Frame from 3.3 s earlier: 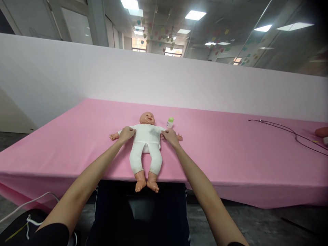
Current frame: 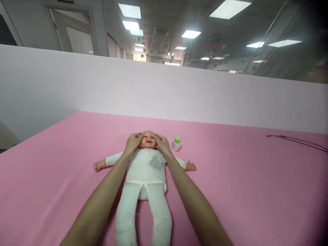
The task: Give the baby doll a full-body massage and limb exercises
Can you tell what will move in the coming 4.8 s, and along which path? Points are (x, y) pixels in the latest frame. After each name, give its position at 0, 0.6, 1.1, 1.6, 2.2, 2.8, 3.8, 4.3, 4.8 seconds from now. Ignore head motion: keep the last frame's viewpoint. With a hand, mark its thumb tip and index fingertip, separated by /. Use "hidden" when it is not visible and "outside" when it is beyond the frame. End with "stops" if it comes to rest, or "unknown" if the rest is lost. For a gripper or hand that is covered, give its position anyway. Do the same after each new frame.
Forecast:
left hand: (145, 133)/(144, 137) (144, 133)/(144, 138) (144, 133)/(143, 136) (149, 147)/(146, 132) (148, 145)/(146, 132) (147, 145)/(146, 131) (167, 131)/(174, 135) (161, 119)/(175, 120) (143, 126)/(168, 126)
right hand: (153, 135)/(151, 135) (153, 135)/(152, 135) (153, 135)/(151, 134) (150, 149)/(152, 132) (150, 147)/(152, 132) (149, 146)/(151, 133) (177, 143)/(174, 142) (163, 122)/(160, 119) (145, 136)/(150, 116)

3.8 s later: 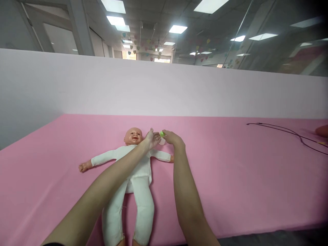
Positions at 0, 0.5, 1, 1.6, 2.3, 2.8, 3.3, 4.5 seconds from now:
left hand: (152, 127)/(160, 130) (142, 115)/(156, 114) (118, 123)/(145, 120) (119, 155)/(119, 148) (116, 155)/(116, 149) (120, 158)/(124, 148) (115, 155)/(112, 146) (119, 157)/(121, 150)
right hand: (163, 137)/(160, 136) (143, 118)/(143, 115) (118, 131)/(126, 113) (147, 152)/(150, 149) (145, 153)/(147, 148) (142, 154)/(144, 146) (151, 149)/(157, 143) (146, 153)/(147, 150)

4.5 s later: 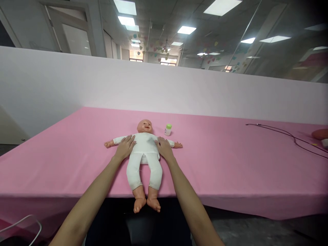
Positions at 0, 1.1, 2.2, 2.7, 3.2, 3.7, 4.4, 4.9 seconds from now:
left hand: (134, 142)/(135, 137) (124, 137)/(117, 138) (137, 143)/(141, 140) (125, 136)/(124, 134) (132, 140)/(136, 135) (124, 135)/(125, 136) (122, 135)/(121, 136) (133, 142)/(137, 139)
right hand: (156, 140)/(156, 139) (174, 137)/(177, 139) (152, 148)/(151, 142) (163, 136)/(166, 135) (157, 140)/(158, 135) (162, 137)/(165, 135) (165, 136)/(166, 136) (156, 144)/(154, 140)

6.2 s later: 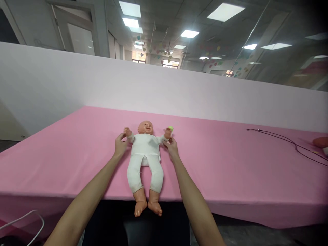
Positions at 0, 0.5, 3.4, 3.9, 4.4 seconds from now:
left hand: (130, 138)/(129, 135) (126, 137)/(124, 133) (160, 122)/(166, 126) (159, 120)/(169, 123) (143, 126)/(153, 122)
right hand: (162, 141)/(165, 138) (163, 141)/(166, 137) (174, 130)/(171, 124) (162, 128)/(162, 121) (140, 139)/(142, 124)

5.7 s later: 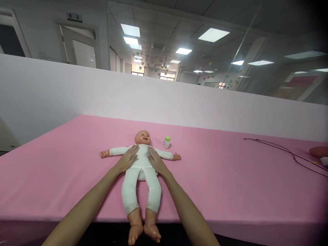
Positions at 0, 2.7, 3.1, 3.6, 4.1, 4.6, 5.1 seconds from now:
left hand: (136, 154)/(139, 147) (117, 237)/(120, 226) (115, 236)/(119, 228) (116, 170)/(116, 168) (109, 154)/(106, 153) (126, 140)/(125, 139) (130, 143)/(128, 142)
right hand: (148, 154)/(148, 147) (171, 152)/(174, 153) (170, 150)/(170, 147) (170, 151)/(172, 151) (169, 147)/(171, 149) (160, 148)/(164, 145) (157, 145)/(158, 146)

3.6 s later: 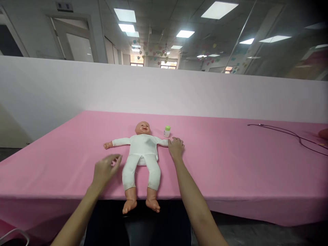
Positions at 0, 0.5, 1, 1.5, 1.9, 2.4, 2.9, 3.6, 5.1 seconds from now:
left hand: (119, 157)/(120, 156) (113, 145)/(110, 144) (127, 131)/(126, 131) (132, 134)/(130, 133) (128, 147)/(128, 145) (130, 134)/(130, 139) (125, 147)/(127, 147) (131, 134)/(130, 141) (128, 147)/(127, 146)
right hand: (170, 140)/(172, 140) (169, 136)/(171, 138) (160, 137)/(164, 134) (158, 135)/(159, 136) (160, 152)/(158, 148) (158, 136)/(158, 140) (161, 149)/(160, 148) (157, 138)/(157, 138) (160, 148)/(159, 146)

